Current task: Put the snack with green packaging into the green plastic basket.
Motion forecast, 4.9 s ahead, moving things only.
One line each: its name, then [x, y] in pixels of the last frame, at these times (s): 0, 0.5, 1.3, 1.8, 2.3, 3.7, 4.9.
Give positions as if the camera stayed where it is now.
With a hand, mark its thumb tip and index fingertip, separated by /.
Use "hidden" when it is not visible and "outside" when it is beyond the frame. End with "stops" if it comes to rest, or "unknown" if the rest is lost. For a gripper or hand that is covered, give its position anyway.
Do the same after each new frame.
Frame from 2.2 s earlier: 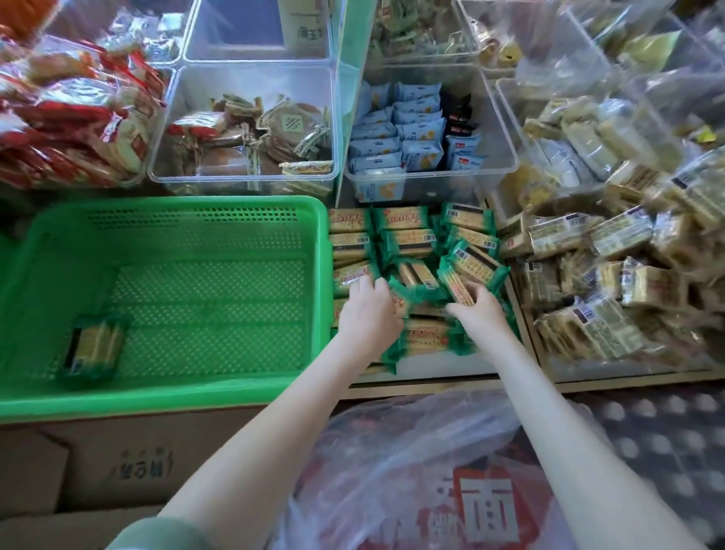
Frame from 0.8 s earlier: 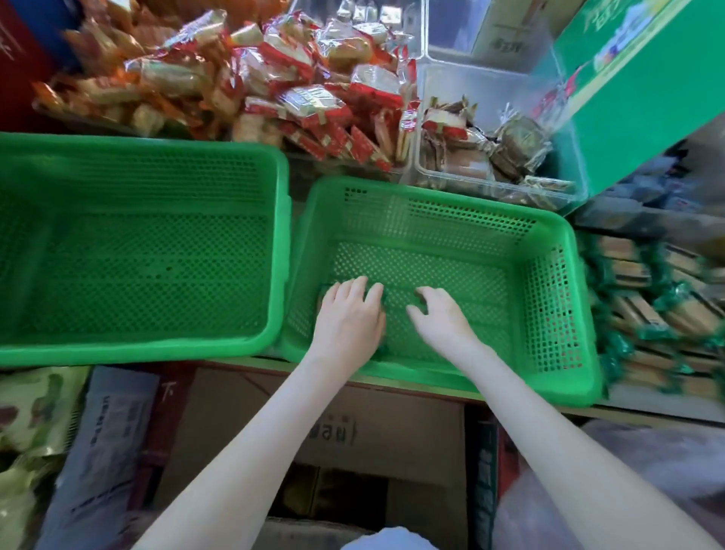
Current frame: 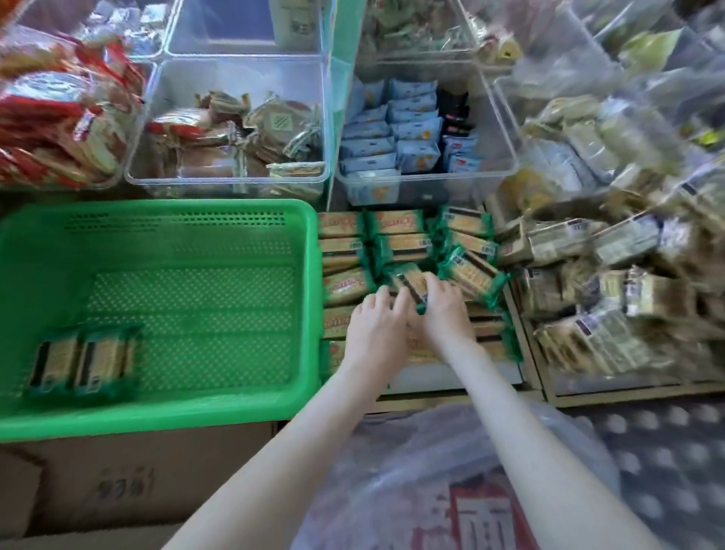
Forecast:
green-edged cracker packet: [415, 284] [426, 277] [335, 291] [167, 352] [129, 366] [135, 365] [135, 365]
green-edged cracker packet: [400, 282] [412, 284] [314, 306] [98, 360] hidden hidden hidden
green-edged cracker packet: hidden hidden hidden hidden hidden [352, 332] [180, 353]
left hand: [396, 319]/[401, 275] [439, 273]/[408, 283] [322, 301]/[303, 298] [72, 371]/[62, 322] [105, 358]/[98, 313] [325, 334]/[308, 311] [151, 349]/[149, 303]
right hand: [412, 297]/[428, 268] [437, 323]/[438, 287] [323, 305]/[312, 299] [142, 347]/[183, 335] [162, 332]/[174, 296] [333, 326]/[330, 321] [182, 336]/[196, 301]

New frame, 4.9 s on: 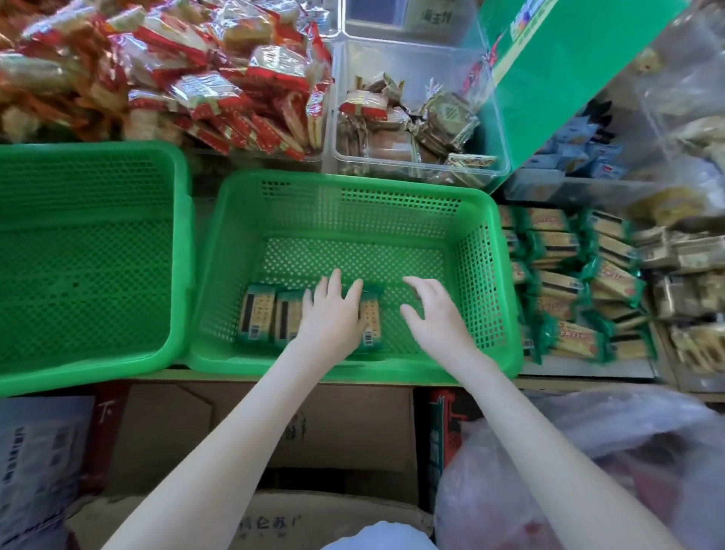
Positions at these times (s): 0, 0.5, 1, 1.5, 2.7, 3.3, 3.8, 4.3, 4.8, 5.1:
green-edged cracker packet: hidden [573, 339] [616, 346] [588, 341] [408, 321] [408, 321] [408, 321] [408, 321] hidden hidden
green-edged cracker packet: [593, 346] [593, 346] [624, 350] outside hidden hidden hidden hidden hidden hidden
green-edged cracker packet: hidden hidden hidden hidden hidden [560, 339] [588, 347] [381, 300] [330, 295] [348, 289]
green-edged cracker packet: [629, 346] [629, 346] [629, 346] [629, 346] hidden [627, 350] [623, 353] [461, 292] [400, 304] [400, 310]
left hand: [364, 313]/[356, 271] [551, 376]/[548, 343] [539, 360]/[545, 322] [573, 334]/[555, 311] [580, 377]/[582, 350] [550, 366]/[565, 340] [592, 373]/[591, 330] [395, 322]/[368, 278] [337, 315]/[309, 276] [352, 306]/[325, 267]
right hand: [403, 304]/[405, 274] [583, 359]/[586, 323] [614, 372]/[631, 339] [573, 368]/[563, 328] [593, 363]/[599, 330] [628, 368]/[612, 335] [627, 363]/[620, 316] [441, 315]/[473, 254] [395, 324]/[415, 298] [392, 335]/[417, 285]

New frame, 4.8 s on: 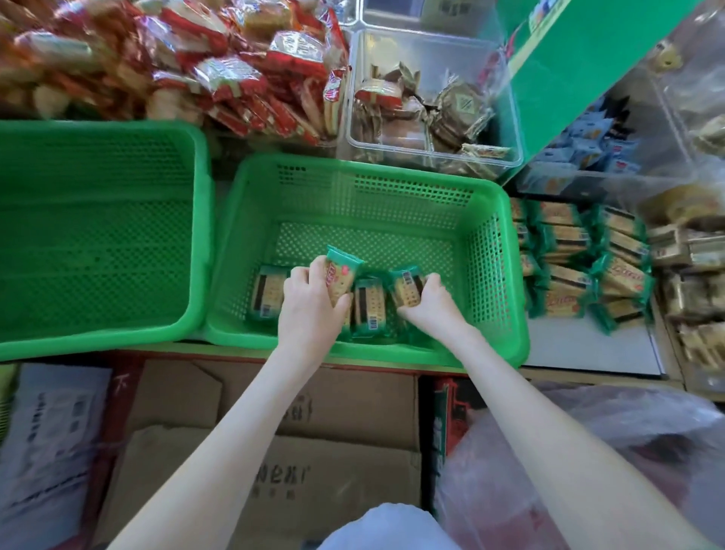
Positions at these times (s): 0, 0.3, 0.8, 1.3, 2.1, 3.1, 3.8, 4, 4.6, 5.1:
green-edged cracker packet: [339, 277] [356, 272] [358, 272] [409, 276] [414, 304] stops
green-edged cracker packet: [407, 289] [406, 295] [403, 293] [441, 303] [453, 311] stops
green-edged cracker packet: [568, 280] [568, 280] [568, 280] [568, 280] [568, 280] [584, 300] [502, 238] [440, 232] [441, 253] [441, 253]
green-edged cracker packet: [522, 297] [522, 297] [522, 297] [522, 297] [522, 297] [516, 306] [546, 314] [546, 314] [539, 310] [558, 321]
green-edged cracker packet: [562, 304] [562, 304] [562, 304] [562, 304] [562, 304] [562, 304] [562, 304] [562, 304] [566, 320] [569, 334]
left hand: [345, 295]/[319, 257] [360, 288]/[335, 250] [365, 284]/[339, 249] [422, 284]/[392, 246] [435, 310]/[432, 265] [525, 331]/[539, 299] [434, 275]/[424, 232] [400, 280]/[391, 234] [466, 315]/[479, 273] [537, 325]/[528, 286]
right hand: [401, 309]/[421, 285] [398, 319]/[424, 272] [388, 312]/[423, 257] [425, 272]/[434, 249] [445, 298]/[446, 260] [590, 324]/[612, 289] [496, 259]/[516, 214] [431, 246]/[448, 215] [537, 302]/[564, 286] [562, 341]/[563, 301]

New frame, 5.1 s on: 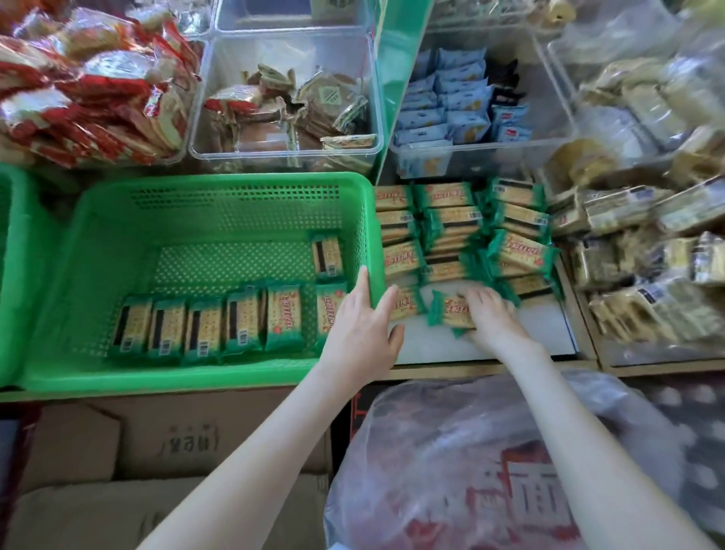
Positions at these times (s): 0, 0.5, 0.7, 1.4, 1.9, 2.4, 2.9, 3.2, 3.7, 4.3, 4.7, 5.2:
green-edged cracker packet: [455, 310] [390, 243] [289, 225] [268, 242] [301, 246] [301, 246] [301, 246] [301, 246] hidden hidden hidden hidden
green-edged cracker packet: [469, 322] [405, 251] [310, 233] [315, 245] [323, 248] [330, 251] stops
green-edged cracker packet: [522, 252] [522, 252] [522, 252] [522, 252] [522, 252] [519, 251] [512, 276] [462, 234] [291, 251] [293, 252] stops
green-edged cracker packet: [404, 303] hidden hidden hidden hidden hidden [423, 308] [400, 255] [238, 252] [260, 257] stops
left hand: [401, 322]/[392, 280] [376, 289]/[361, 247] [294, 257]/[288, 234] [274, 257]/[256, 226] [299, 253]/[294, 222] [417, 305]/[419, 269] [419, 336]/[424, 300] [399, 284]/[378, 232] [248, 252]/[221, 228] [263, 269]/[256, 233] [382, 269]/[376, 232] [449, 289]/[446, 259]
right hand: [464, 331]/[462, 287] [377, 277]/[411, 229] [290, 262]/[311, 208] [304, 253]/[328, 224] [339, 230]/[340, 206] [501, 276]/[525, 236] [501, 293]/[530, 261] [441, 243]/[491, 202] [273, 254]/[296, 219] [292, 270]/[302, 234] [437, 254]/[439, 224] [510, 320]/[515, 279]

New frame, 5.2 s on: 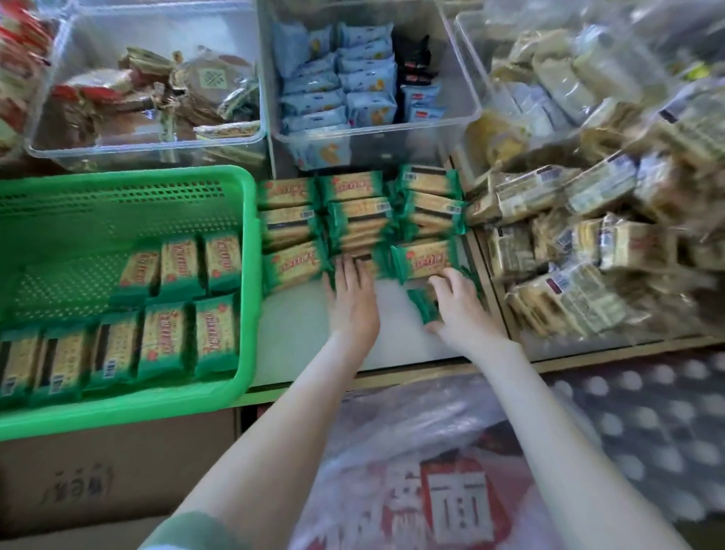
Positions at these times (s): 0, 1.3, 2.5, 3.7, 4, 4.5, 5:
green-edged cracker packet: [357, 266] [34, 264] [109, 280] [109, 280] hidden hidden hidden
green-edged cracker packet: [442, 297] [104, 242] [145, 266] stops
green-edged cracker packet: [294, 263] hidden hidden [299, 263] [53, 242] [62, 276] [69, 269]
green-edged cracker packet: hidden hidden hidden [353, 253] [142, 226] [79, 269] hidden
left hand: [360, 290]/[356, 258] [48, 273]/[18, 239] [140, 269]/[134, 225] [302, 292]/[297, 238] [60, 278]/[34, 220] [49, 274]/[58, 252] [31, 268]/[25, 229]
right hand: [427, 320]/[431, 276] [73, 240]/[122, 215] [225, 276]/[207, 231] [342, 282]/[359, 213] [110, 252]/[130, 176] [64, 279]/[69, 233] [95, 289]/[80, 236]

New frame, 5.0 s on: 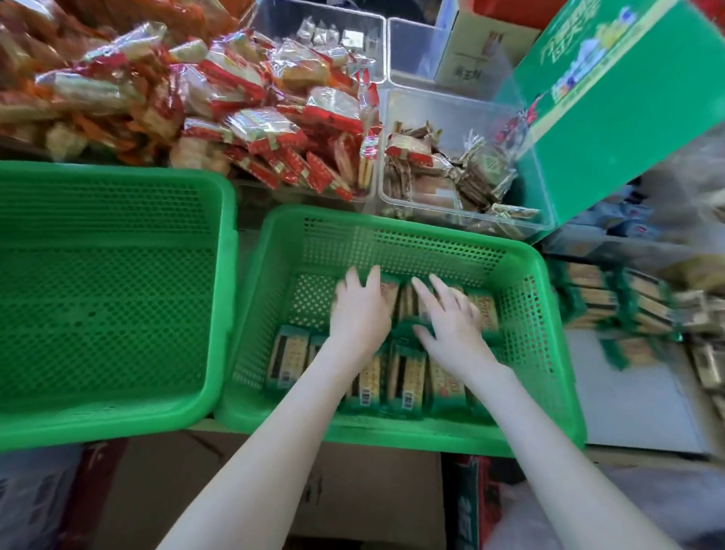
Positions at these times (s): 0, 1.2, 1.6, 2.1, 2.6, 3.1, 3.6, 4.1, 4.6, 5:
green-edged cracker packet: [383, 297] [361, 306] [361, 306] hidden hidden hidden hidden hidden hidden hidden
green-edged cracker packet: [634, 350] [641, 359] [647, 326] [372, 283] [350, 293] [332, 294] [333, 287] [349, 296] [398, 309] [444, 333]
green-edged cracker packet: hidden [592, 370] [597, 316] [318, 287] [316, 286] [303, 292] [305, 285] [314, 286] [312, 302] [312, 302]
left hand: [375, 293]/[368, 257] [577, 408]/[586, 368] [602, 340]/[601, 307] [319, 286]/[308, 264] [306, 311]/[319, 261] [293, 322]/[312, 269] [305, 325]/[308, 268] [302, 324]/[322, 269] [354, 333]/[359, 281] [649, 371]/[652, 326]
right hand: [415, 322]/[416, 275] [645, 380]/[655, 337] [632, 338]/[645, 303] [354, 278]/[388, 265] [342, 320]/[349, 284] [349, 322]/[332, 289] [328, 320]/[324, 276] [355, 315]/[368, 304] [373, 334]/[375, 291] [656, 363]/[671, 322]

